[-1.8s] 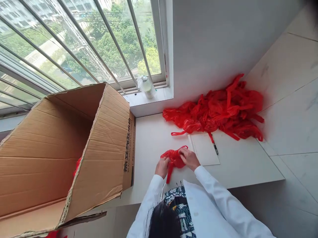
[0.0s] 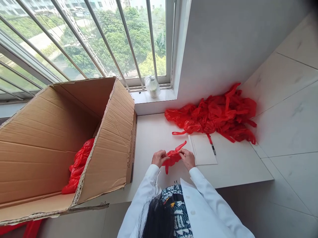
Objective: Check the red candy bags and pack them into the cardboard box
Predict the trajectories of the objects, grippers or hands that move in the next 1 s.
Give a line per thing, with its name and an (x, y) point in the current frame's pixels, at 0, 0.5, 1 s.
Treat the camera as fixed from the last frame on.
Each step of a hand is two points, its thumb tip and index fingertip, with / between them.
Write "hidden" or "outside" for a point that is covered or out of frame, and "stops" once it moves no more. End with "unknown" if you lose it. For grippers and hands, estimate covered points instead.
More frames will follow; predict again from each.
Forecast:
red plastic candy bag: (172, 158) (174, 159) (174, 149)
left hand: (168, 157)/(166, 159) (166, 162)/(170, 156) (162, 149)/(161, 149)
right hand: (180, 153)/(177, 154) (179, 160)/(175, 153) (186, 143)/(186, 142)

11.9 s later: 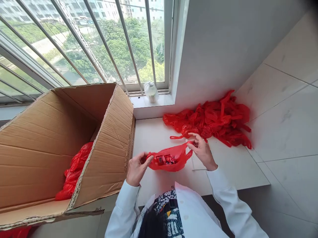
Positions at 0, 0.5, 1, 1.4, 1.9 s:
left hand: (153, 158)/(152, 162) (158, 166)/(155, 169) (173, 161)/(171, 149) (169, 154)/(172, 158) (168, 153)/(165, 157)
right hand: (189, 146)/(188, 136) (187, 155)/(179, 149) (172, 159)/(164, 150) (170, 150)/(168, 153) (173, 158)/(174, 161)

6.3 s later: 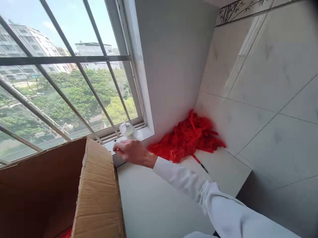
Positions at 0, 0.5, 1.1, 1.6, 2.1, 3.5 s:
red plastic candy bag: hidden (200, 131) (187, 152) (174, 194) (175, 194) (174, 192)
right hand: (116, 152)/(114, 154) (200, 133)/(202, 129) (189, 148)/(187, 148) (181, 183)/(177, 177) (181, 184)/(180, 185) (184, 176)/(185, 177)

